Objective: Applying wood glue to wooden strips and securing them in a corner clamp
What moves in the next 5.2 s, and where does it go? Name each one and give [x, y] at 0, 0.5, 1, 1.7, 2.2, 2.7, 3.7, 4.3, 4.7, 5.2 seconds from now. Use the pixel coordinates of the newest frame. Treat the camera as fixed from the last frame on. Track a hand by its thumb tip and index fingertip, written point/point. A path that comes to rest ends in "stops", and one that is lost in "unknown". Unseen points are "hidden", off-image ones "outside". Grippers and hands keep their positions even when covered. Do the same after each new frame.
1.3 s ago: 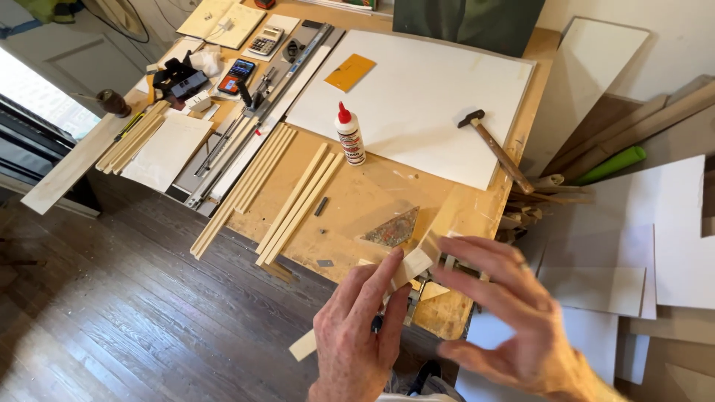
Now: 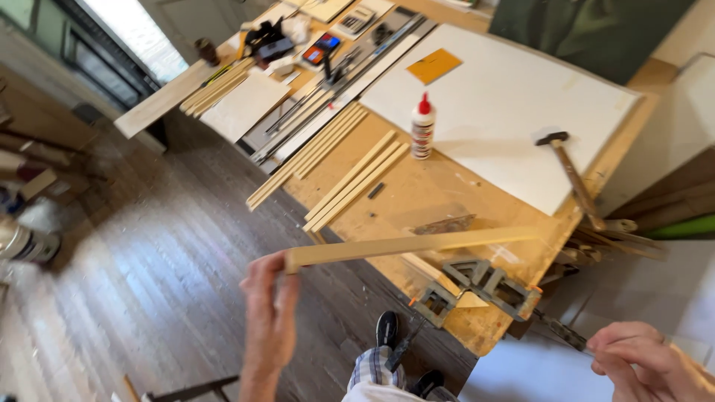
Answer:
long pale wooden strip: [413, 243] [282, 175] [332, 177] [342, 170] stops
left hand: [296, 278]/[301, 258] [261, 254]/[253, 245] [289, 228]/[285, 220] [307, 226]/[306, 218] [366, 260]/[374, 258] [423, 316]/[432, 313] [440, 297]/[452, 283] stops

